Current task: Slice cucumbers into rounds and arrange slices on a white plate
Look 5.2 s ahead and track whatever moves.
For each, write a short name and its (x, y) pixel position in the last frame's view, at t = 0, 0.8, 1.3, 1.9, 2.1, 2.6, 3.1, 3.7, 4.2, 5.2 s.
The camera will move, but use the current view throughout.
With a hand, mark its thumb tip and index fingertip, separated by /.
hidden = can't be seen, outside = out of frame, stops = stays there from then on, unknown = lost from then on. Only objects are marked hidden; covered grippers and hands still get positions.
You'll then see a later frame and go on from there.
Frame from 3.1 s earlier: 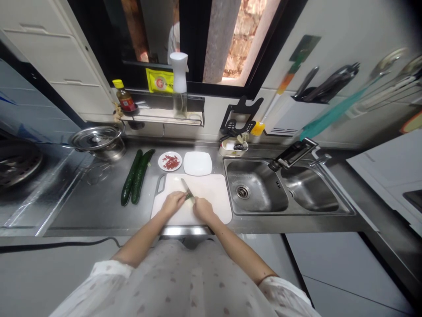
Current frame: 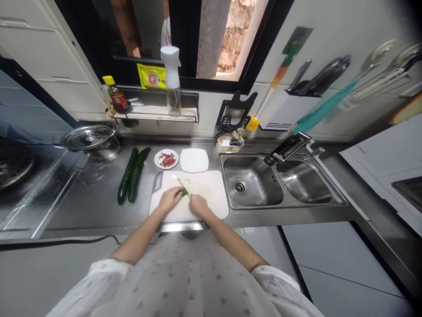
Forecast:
kitchen knife with black handle: (185, 190) (188, 194) (185, 190) (185, 191) (187, 193) (187, 193) (184, 189) (194, 192) (195, 193) (199, 196)
round cucumber slice: hidden hidden hidden hidden hidden hidden hidden hidden (191, 187) (168, 177)
left hand: (181, 192)/(183, 189) (187, 180)/(188, 180) (154, 165)/(152, 163) (183, 195)/(181, 191) (183, 195)/(182, 191) (182, 195)/(182, 191) (182, 196)/(182, 191) (178, 191)/(178, 187) (185, 187)/(185, 184) (167, 176)/(165, 176)
right hand: (193, 201)/(190, 200) (194, 201)/(191, 200) (194, 201)/(191, 201) (194, 201)/(191, 200) (195, 203)/(192, 203) (195, 203)/(192, 202) (191, 199)/(189, 198) (206, 201)/(202, 200) (205, 196)/(203, 190) (214, 204)/(210, 195)

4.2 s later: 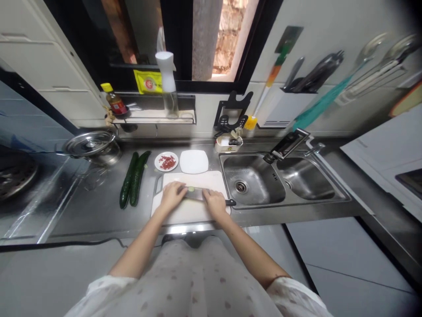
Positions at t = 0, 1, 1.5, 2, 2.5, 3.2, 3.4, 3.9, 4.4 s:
kitchen knife with black handle: (196, 195) (200, 197) (202, 196) (200, 197) (199, 188) (188, 189) stops
cut dark green cucumber: (180, 192) (176, 201) (176, 201) (176, 201) (179, 199) (182, 196) stops
round cucumber slice: (191, 188) (168, 179) stops
left hand: (186, 189)/(186, 186) (168, 179)/(166, 179) (164, 177)/(166, 176) (165, 177)/(166, 177) (175, 191)/(177, 190) (183, 197)/(186, 193) stops
right hand: (206, 197)/(204, 191) (215, 205)/(211, 196) (216, 205)/(212, 196) (214, 205)/(212, 197) (208, 199)/(207, 200) (195, 199)/(196, 200) stops

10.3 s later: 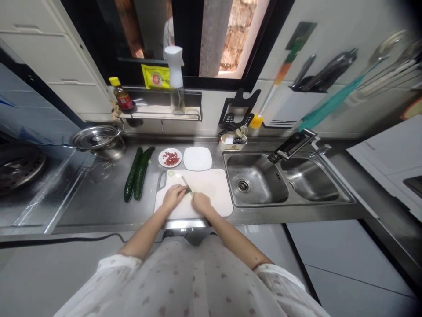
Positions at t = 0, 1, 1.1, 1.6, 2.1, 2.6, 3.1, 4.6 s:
kitchen knife with black handle: (188, 187) (190, 192) (191, 192) (187, 186) (192, 193) (196, 196) (196, 194) (207, 194)
left hand: (185, 191)/(188, 188) (184, 190)/(188, 188) (184, 190)/(188, 188) (184, 190)/(188, 188) (185, 191)/(188, 188) (184, 190)/(187, 186) (176, 188)/(178, 184) (174, 175)/(172, 174)
right hand: (196, 198)/(194, 198) (198, 202)/(197, 202) (198, 202)/(197, 202) (195, 197)/(193, 197) (199, 204)/(197, 203) (204, 207)/(202, 207) (208, 204)/(207, 200) (217, 205)/(217, 197)

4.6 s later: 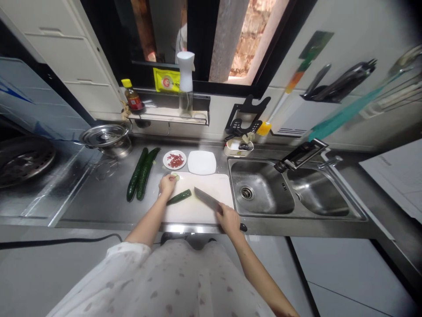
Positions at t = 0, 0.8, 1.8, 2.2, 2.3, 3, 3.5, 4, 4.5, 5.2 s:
kitchen knife with black handle: (209, 200) (210, 200) (207, 191) (198, 191) (196, 191) (193, 190) (193, 191) (191, 188) (192, 192) (190, 188)
left hand: (177, 177)/(176, 177) (174, 176)/(175, 174) (181, 193)/(182, 192) (185, 196)/(186, 193) (187, 197)/(188, 192) stops
right hand: (219, 211)/(219, 203) (219, 209)/(219, 203) (213, 203)/(212, 204) (204, 201)/(203, 203) (202, 201)/(202, 203) (200, 202)/(200, 203) (199, 202)/(199, 203) (197, 201)/(197, 200) (199, 204)/(198, 205) (197, 201)/(195, 199)

